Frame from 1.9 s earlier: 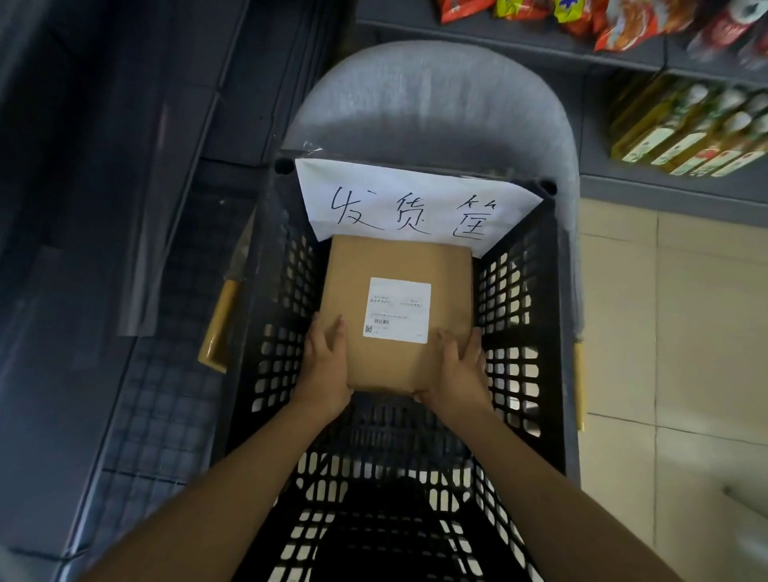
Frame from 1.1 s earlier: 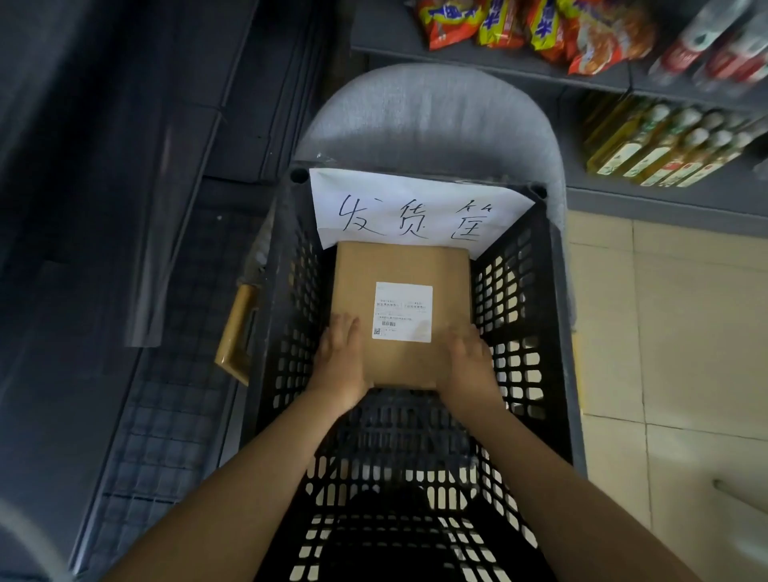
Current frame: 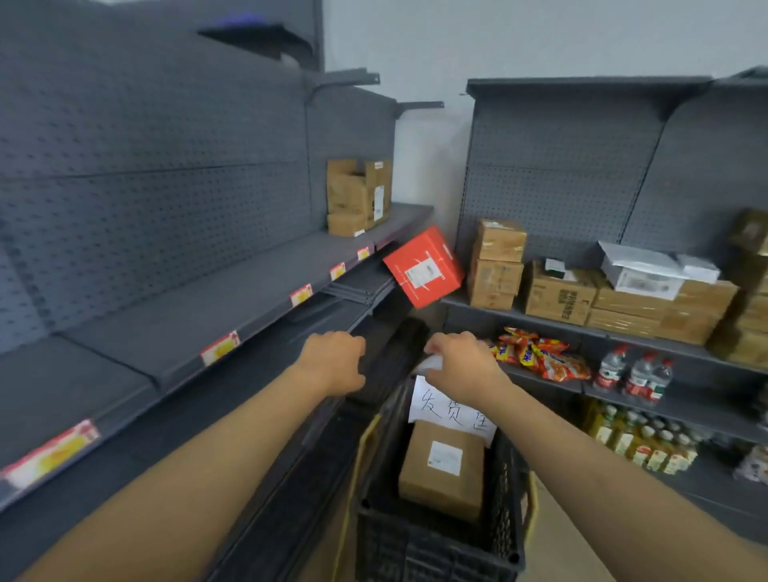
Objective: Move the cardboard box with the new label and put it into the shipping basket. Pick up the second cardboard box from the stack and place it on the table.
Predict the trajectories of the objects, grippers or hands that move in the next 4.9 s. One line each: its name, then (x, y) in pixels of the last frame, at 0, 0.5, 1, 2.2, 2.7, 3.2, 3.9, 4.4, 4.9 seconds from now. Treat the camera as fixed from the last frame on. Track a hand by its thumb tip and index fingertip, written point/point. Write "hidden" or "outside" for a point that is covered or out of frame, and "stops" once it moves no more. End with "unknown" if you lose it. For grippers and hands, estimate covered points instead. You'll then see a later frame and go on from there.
left hand: (364, 373)/(359, 349) outside unknown
right hand: (425, 364)/(426, 342) outside unknown

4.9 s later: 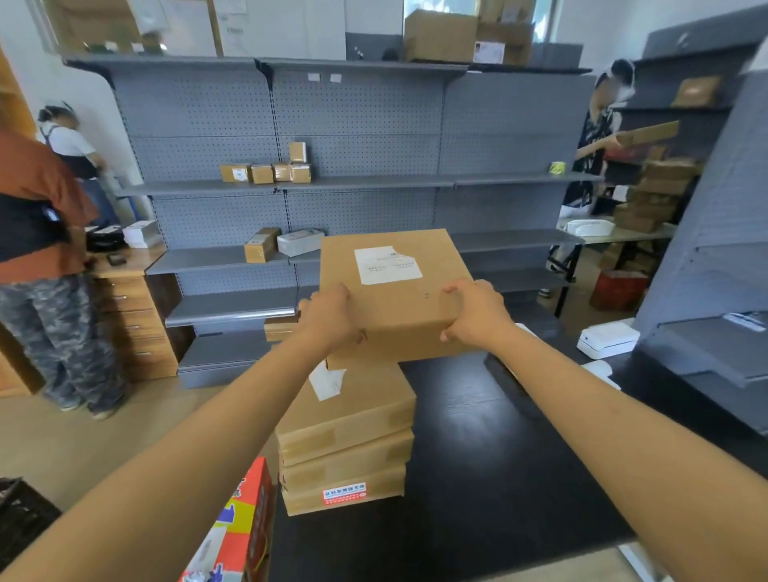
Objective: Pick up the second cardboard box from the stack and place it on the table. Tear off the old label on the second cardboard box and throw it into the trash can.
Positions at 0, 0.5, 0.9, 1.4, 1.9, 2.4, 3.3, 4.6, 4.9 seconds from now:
flat brown cardboard box: (396, 294) (498, 310) (492, 342) (481, 384) (481, 396) stops
torn white shipping label: (386, 265) (487, 285) (479, 320) (468, 372) (468, 392) stops
left hand: (365, 336)/(344, 299) (489, 345)/(463, 311) (490, 372)/(462, 341) (476, 419)/(447, 387) (481, 449)/(449, 406) (468, 442)/(448, 406) (493, 431)/(444, 386) stops
right hand: (439, 339)/(445, 287) (550, 348)/(548, 303) (538, 369)/(531, 333) (520, 420)/(513, 382) (527, 438)/(509, 389) (521, 418)/(513, 397) (468, 374)/(467, 375) (475, 378)/(467, 373) (467, 375)/(467, 378)

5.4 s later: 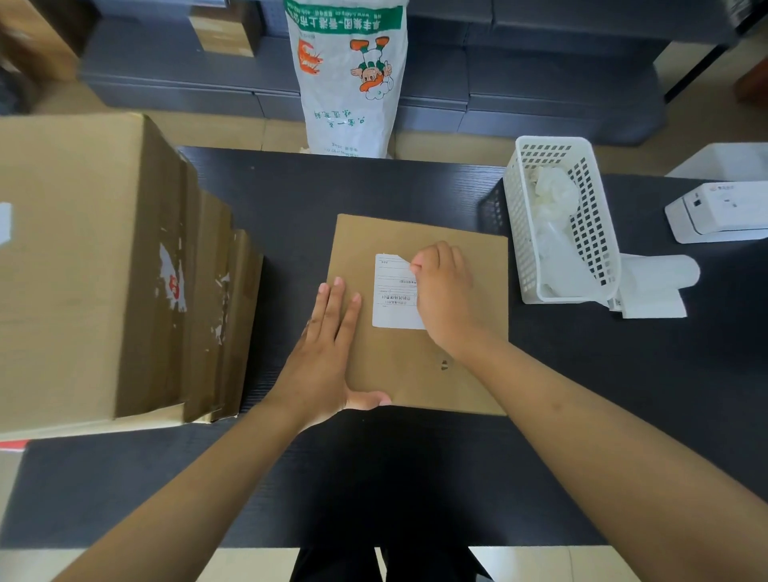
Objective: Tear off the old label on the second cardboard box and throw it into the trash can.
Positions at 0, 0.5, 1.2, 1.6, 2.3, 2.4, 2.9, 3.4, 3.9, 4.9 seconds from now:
torn white shipping label: (397, 292) (392, 290) (393, 301) (391, 299) (397, 317) (397, 321) (402, 330) (432, 351) (458, 288) hidden
right hand: (428, 271)/(419, 264) (417, 259)/(410, 264) (419, 306)/(412, 301) (412, 291)/(406, 263) (435, 323)/(418, 319) (437, 325)/(421, 322) (443, 342)/(425, 338) (466, 337)/(453, 340) (480, 285)/(460, 265) (515, 251)/(507, 295)

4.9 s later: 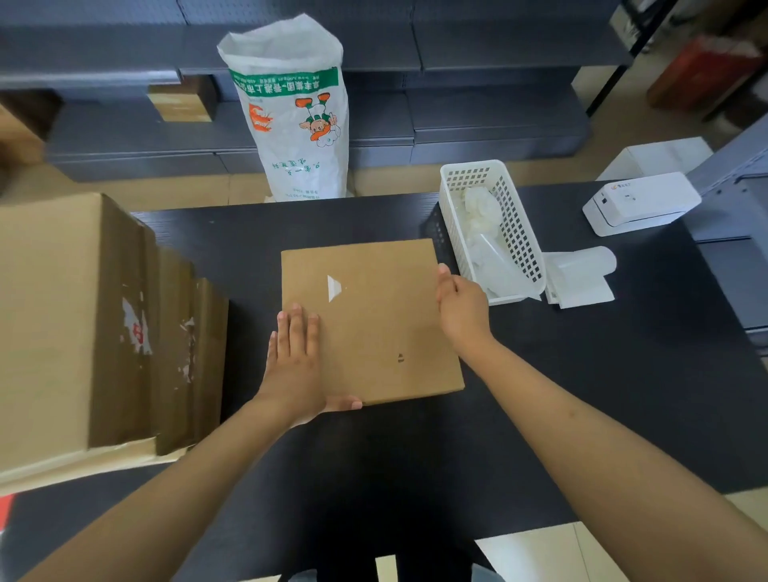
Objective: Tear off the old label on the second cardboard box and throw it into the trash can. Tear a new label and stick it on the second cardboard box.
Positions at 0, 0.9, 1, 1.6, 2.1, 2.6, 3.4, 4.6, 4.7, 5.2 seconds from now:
torn white shipping label: hidden (508, 242) (513, 226) (495, 242) (480, 255) stops
white label backing strip: (580, 275) (580, 275) (580, 275) (580, 275) (594, 275) (589, 281) (635, 284) (598, 323) stops
left hand: (363, 400)/(307, 309) (483, 272)/(466, 212) (488, 257)/(480, 208) (557, 230)/(549, 204) (586, 267)/(576, 251) (592, 273)/(578, 257) (656, 265)/(653, 270) (622, 295)/(614, 284) (621, 292)/(615, 284) (625, 292)/(618, 290)
right hand: (443, 263)/(443, 302) (505, 238)/(512, 210) (507, 225)/(518, 199) (578, 219)/(563, 215) (609, 263)/(594, 244) (605, 280)/(593, 263) (626, 272)/(614, 279) (617, 314)/(607, 292) (620, 309)/(604, 293) (621, 294)/(605, 298)

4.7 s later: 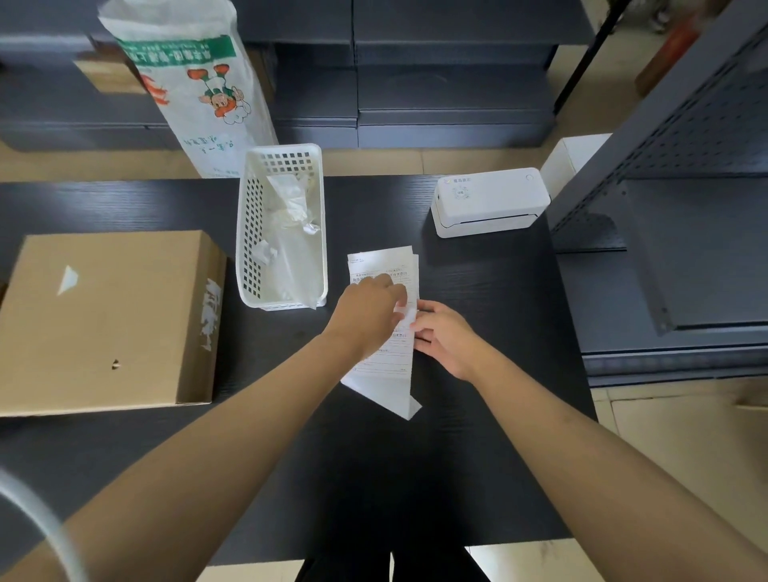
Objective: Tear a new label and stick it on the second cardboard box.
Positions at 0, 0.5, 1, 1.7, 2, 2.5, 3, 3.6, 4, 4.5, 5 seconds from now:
white label backing strip: (384, 336) (391, 334) (392, 335) (392, 333) (386, 336) (387, 334) (400, 320) (399, 326) (400, 318) (398, 325) (400, 325)
white shipping label with barcode: (386, 358) (396, 356) (399, 353) (392, 361) (384, 361) (384, 356) (405, 338) (385, 340) (357, 360) (320, 412) (310, 380)
left hand: (402, 304)/(404, 295) (406, 305)/(407, 301) (394, 320)/(399, 313) (401, 309)/(406, 301) (398, 311)/(401, 315) (400, 312)/(400, 312) (392, 326)/(393, 323) (373, 333)/(375, 333) (354, 370)/(354, 369) (340, 360)/(344, 360) (324, 330)/(328, 331)
right hand: (408, 323)/(401, 303) (413, 306)/(404, 309) (411, 308)/(406, 312) (406, 304)/(403, 306) (402, 304)/(398, 307) (404, 302)/(401, 303) (418, 296)/(411, 299) (397, 315)/(407, 300) (412, 313)/(438, 293) (409, 321)/(439, 295) (352, 350)/(357, 338)

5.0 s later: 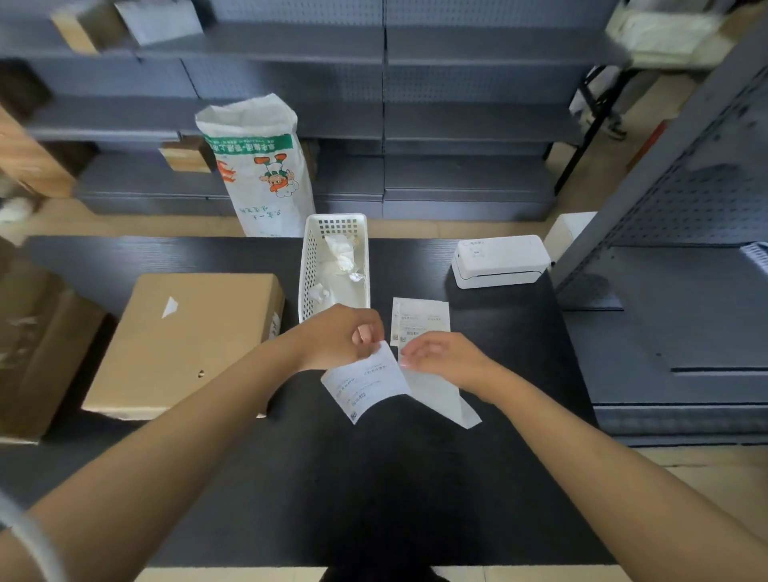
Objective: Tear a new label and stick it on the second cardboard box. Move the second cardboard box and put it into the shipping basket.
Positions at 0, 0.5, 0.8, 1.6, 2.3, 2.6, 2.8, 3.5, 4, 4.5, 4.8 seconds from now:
flat brown cardboard box: (186, 342) (186, 342) (186, 342) (186, 342) (186, 342) (186, 342) (186, 342) (186, 342) (186, 342) (183, 347) (151, 320)
white shipping label with barcode: (365, 383) (280, 350) (190, 320) (190, 334) (191, 333) (189, 332) (188, 330) (190, 336) (190, 336) (179, 340) (150, 299)
left hand: (377, 344)/(380, 345) (266, 328)/(271, 301) (158, 320)/(166, 289) (161, 329)/(167, 300) (182, 344)/(183, 306) (173, 342)/(166, 299) (168, 335)/(161, 296) (162, 358)/(150, 303) (138, 428)/(113, 325) (120, 428)/(89, 330) (67, 390)/(48, 288)
right hand: (397, 361)/(400, 354) (300, 325)/(300, 325) (217, 303)/(216, 303) (213, 319)/(209, 319) (187, 342)/(200, 304) (196, 342)/(215, 299) (196, 340)/(216, 298) (196, 346)/(222, 305) (168, 392)/(236, 325) (186, 434)/(214, 332) (141, 408)/(187, 308)

